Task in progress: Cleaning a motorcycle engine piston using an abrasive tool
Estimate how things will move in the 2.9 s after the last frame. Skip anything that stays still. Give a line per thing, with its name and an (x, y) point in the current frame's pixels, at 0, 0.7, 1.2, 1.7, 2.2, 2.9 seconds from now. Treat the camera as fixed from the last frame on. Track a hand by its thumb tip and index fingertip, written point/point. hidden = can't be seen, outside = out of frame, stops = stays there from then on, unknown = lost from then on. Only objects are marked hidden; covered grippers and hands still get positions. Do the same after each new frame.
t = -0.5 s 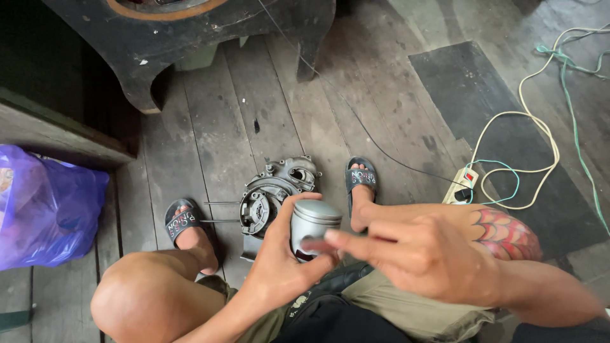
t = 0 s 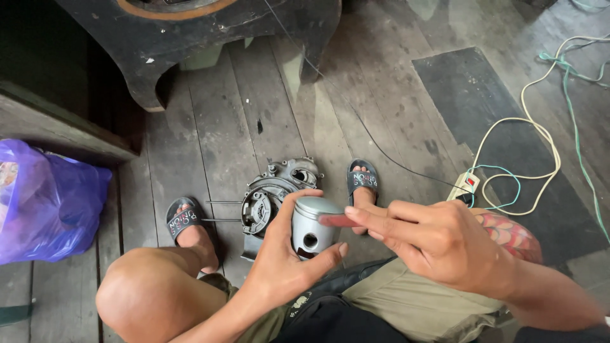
silver engine piston: (315, 227) (314, 226) (310, 220) (306, 221) (308, 220) (299, 224)
red toothbrush-like brush: (353, 221) (374, 204) (380, 212) (395, 215) (399, 213) (375, 219)
left hand: (343, 247)/(323, 198) (311, 239)/(316, 188) (322, 241)/(288, 179) (311, 244)/(277, 184) (306, 238)/(284, 187) (321, 236)/(277, 216)
right hand: (382, 227)/(352, 214) (401, 215)/(379, 190) (406, 219)/(388, 209) (410, 224)/(392, 209) (419, 223)/(398, 209) (388, 235)/(375, 208)

